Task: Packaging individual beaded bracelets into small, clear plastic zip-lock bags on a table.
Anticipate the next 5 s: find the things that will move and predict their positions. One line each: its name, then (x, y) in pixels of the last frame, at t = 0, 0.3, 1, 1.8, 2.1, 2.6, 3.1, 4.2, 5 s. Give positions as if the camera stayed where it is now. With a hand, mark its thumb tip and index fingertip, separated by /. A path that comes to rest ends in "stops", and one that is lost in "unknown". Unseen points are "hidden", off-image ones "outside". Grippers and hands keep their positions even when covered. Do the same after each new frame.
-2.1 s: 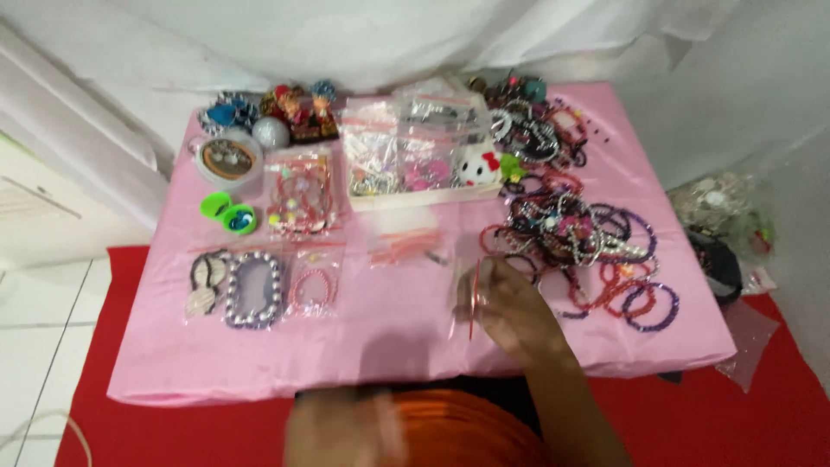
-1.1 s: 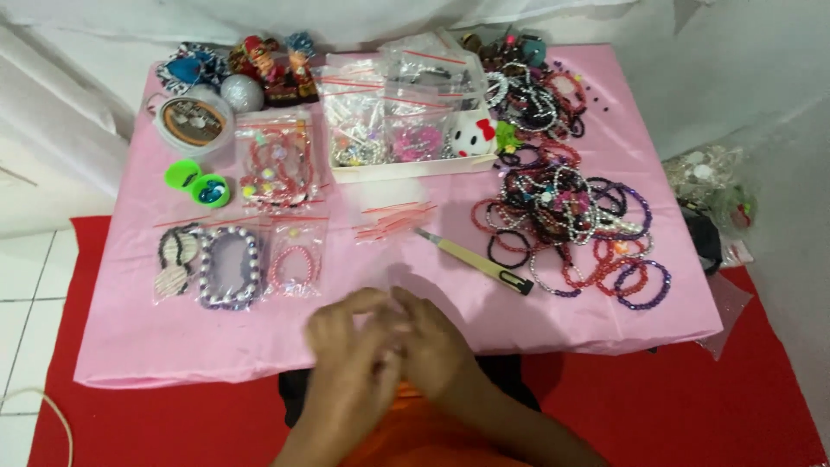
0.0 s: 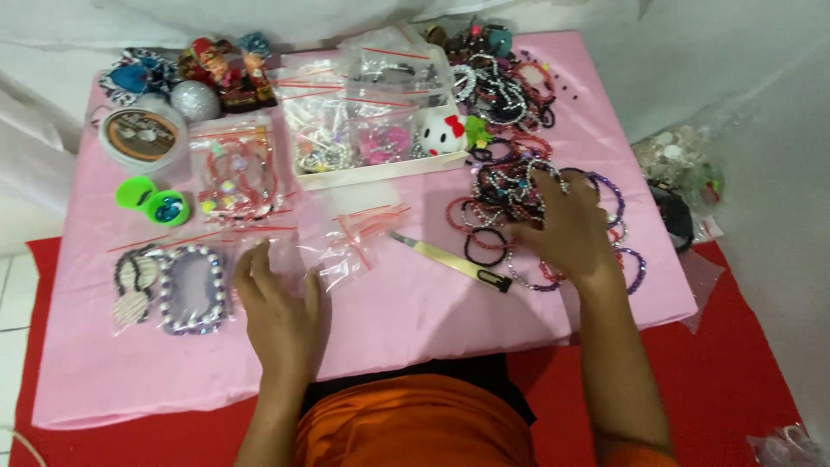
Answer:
tangled bunch of multicolored bead bracelets: (521, 189) (537, 191) (607, 157) (587, 194) (587, 194) (587, 194) (587, 194) (587, 194) (578, 205)
red beaded bracelet: hidden hidden hidden hidden (509, 201) (552, 167) (530, 192) hidden hidden
dark purple beaded bracelet: (490, 150) (490, 150) (490, 150) (490, 150) (490, 150) (490, 150) (490, 150) (555, 164) hidden
left hand: (314, 272)/(270, 246) (330, 276)/(296, 254) (329, 275)/(311, 262) stops
right hand: (501, 232)/(528, 178) (541, 203)/(538, 181) (594, 158)/(596, 141) (500, 173)/(495, 154) (510, 204)/(505, 201) (580, 139)/(578, 134) (555, 153)/(546, 160) (556, 167)/(548, 168) (568, 254)/(589, 194)

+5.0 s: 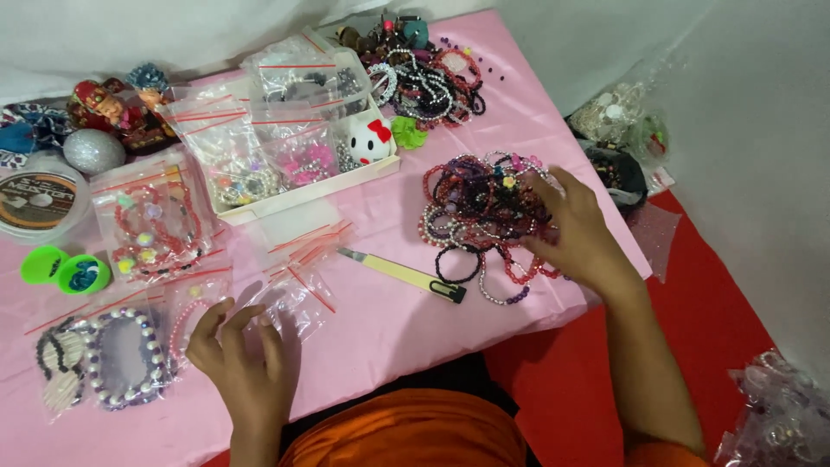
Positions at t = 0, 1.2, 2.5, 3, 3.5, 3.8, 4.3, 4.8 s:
long red beaded bracelet: hidden hidden (492, 198) (511, 171) (524, 148) (504, 165) (353, 328) (342, 348)
tangled bunch of multicolored bead bracelets: (503, 201) (512, 168) (488, 189) stops
left hand: (267, 316)/(253, 308) (278, 315)/(263, 308) (293, 337)/(293, 323) (294, 336)/(294, 322) (287, 336)/(275, 315) (284, 337)/(272, 322) (313, 360)/(330, 357) (241, 391)/(305, 362)
right hand: (519, 242)/(527, 177) (527, 168)/(520, 152) (489, 192)/(488, 185) (549, 125)/(550, 125) (556, 104)/(551, 99) (521, 142)/(513, 146) (386, 284)/(378, 273) (414, 280)/(405, 271)

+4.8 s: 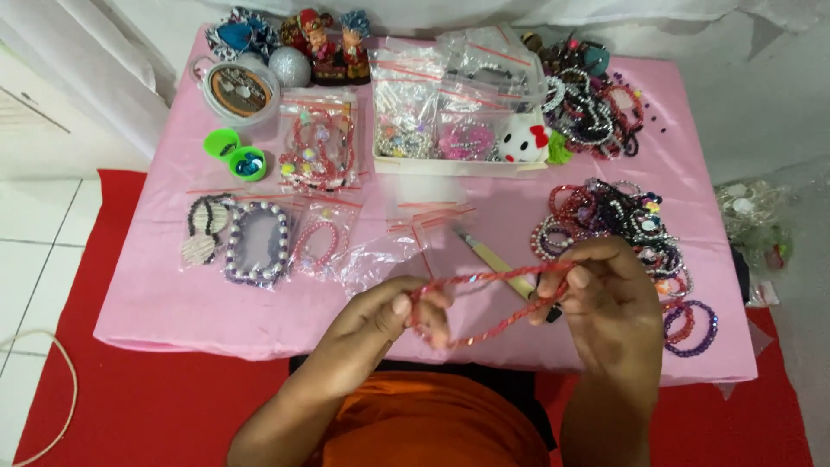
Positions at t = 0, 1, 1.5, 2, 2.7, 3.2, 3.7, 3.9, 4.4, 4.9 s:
long red beaded bracelet: (490, 305) (440, 302) (459, 298) (471, 307) (461, 341) (463, 336) (466, 335) (464, 332) (460, 338) (467, 335)
cream-handled thread snips: (506, 272) (564, 303) (534, 322) (536, 331) (524, 339) stops
left hand: (407, 302)/(448, 303) (451, 333)/(472, 289) (464, 333)/(475, 294) (465, 331)/(473, 310) (459, 341)/(464, 326) (458, 338)/(458, 331) (456, 340)/(457, 330) (450, 344)/(452, 329) (452, 338)/(452, 331) (456, 343)/(459, 334)
right hand: (576, 273)/(565, 263) (548, 285)/(556, 264) (486, 323)/(481, 311) (483, 324)/(475, 329) (476, 337)/(469, 346) (478, 338)/(473, 349) (480, 344)/(473, 348) (485, 340)/(477, 344) (472, 349)/(467, 346) (476, 343)/(475, 350)

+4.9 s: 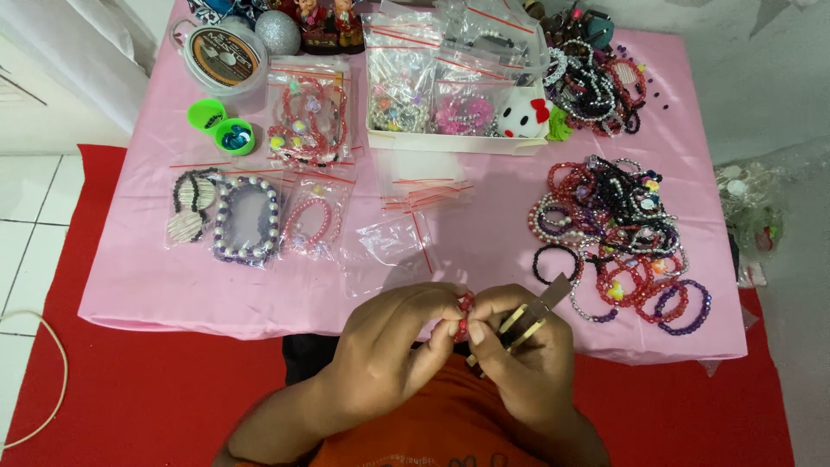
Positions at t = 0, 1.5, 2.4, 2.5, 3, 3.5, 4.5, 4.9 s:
clear zip-lock bag with red seal: (388, 250) (388, 250) (388, 250) (388, 250) (395, 248) (427, 262) (490, 336) (484, 340)
long red beaded bracelet: (463, 315) (406, 283) (443, 326) (444, 327) (531, 310) (573, 270) (557, 335) (524, 337)
cream-handled thread snips: (523, 322) (505, 246) (513, 264) stops
left hand: (452, 323)/(455, 315) (374, 277)/(393, 294) (432, 329)/(443, 343) (430, 321)/(441, 329) (408, 276)/(403, 230) (430, 267)/(426, 272) (498, 341)/(507, 330) (488, 343)/(503, 329)
right hand: (472, 323)/(471, 330) (504, 249)/(496, 242) (425, 345)/(437, 339) (443, 321)/(441, 326) (554, 302)/(542, 284) (623, 292)/(610, 279) (608, 352)/(559, 373) (568, 337)/(538, 351)

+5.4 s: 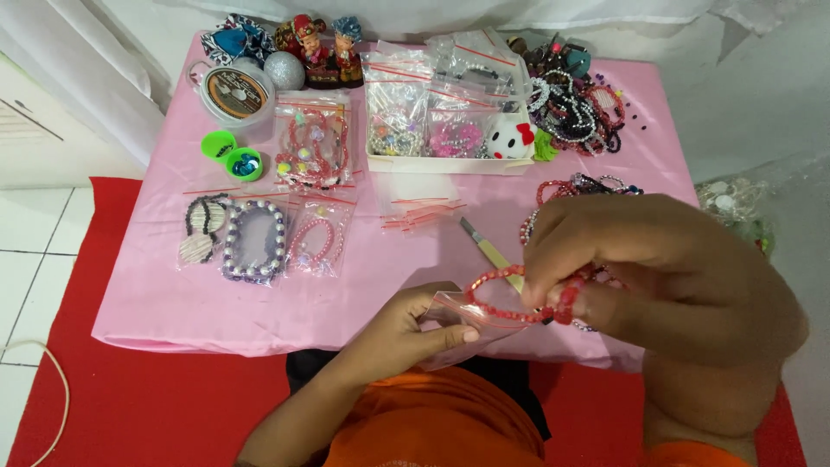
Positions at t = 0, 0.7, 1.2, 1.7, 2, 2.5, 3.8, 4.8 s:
clear zip-lock bag with red seal: (469, 323) (480, 333) (450, 304) (445, 304) (449, 318) (445, 312) (449, 308) (454, 298)
long red beaded bracelet: (516, 297) (492, 307) (470, 260) (474, 278) (461, 307) (447, 296) (458, 319) (453, 314)
left hand: (477, 332)/(490, 323) (471, 345)/(485, 327) (445, 305)/(461, 294) (446, 303)/(457, 293) (452, 312)/(469, 307) (442, 297)/(454, 293) (454, 298)/(465, 296) (439, 270)/(445, 261)
right hand: (563, 292)/(529, 306) (524, 268)/(495, 293) (522, 217)/(504, 213) (530, 238)/(506, 235) (491, 265)/(471, 274) (486, 258)/(473, 239) (460, 309)/(447, 287) (473, 287)/(472, 305)

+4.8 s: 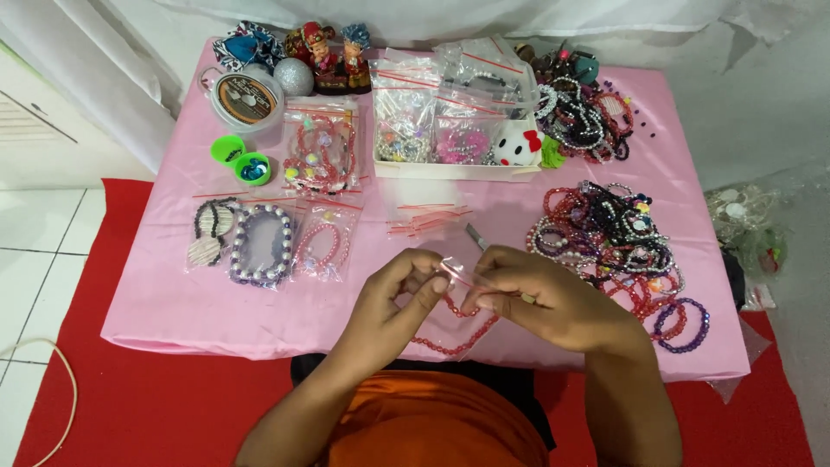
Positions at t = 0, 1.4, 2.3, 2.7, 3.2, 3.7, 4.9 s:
clear zip-lock bag with red seal: (458, 309) (429, 308) (430, 314) (422, 313) (421, 316) (407, 288) (440, 308)
long red beaded bracelet: (456, 324) hidden (430, 320) (424, 317) (421, 321) (409, 294) (439, 319)
left hand: (443, 279)/(449, 270) (426, 302)/(423, 300) (411, 302)/(409, 293) (394, 297)/(394, 293) (393, 298)/(394, 294) (355, 256)/(362, 255) (417, 293)/(427, 285)
right hand: (477, 298)/(476, 315) (434, 306)/(433, 298) (452, 315)/(453, 319) (454, 318)/(456, 322) (457, 320)/(465, 332) (429, 327)/(419, 307) (459, 317)/(461, 308)

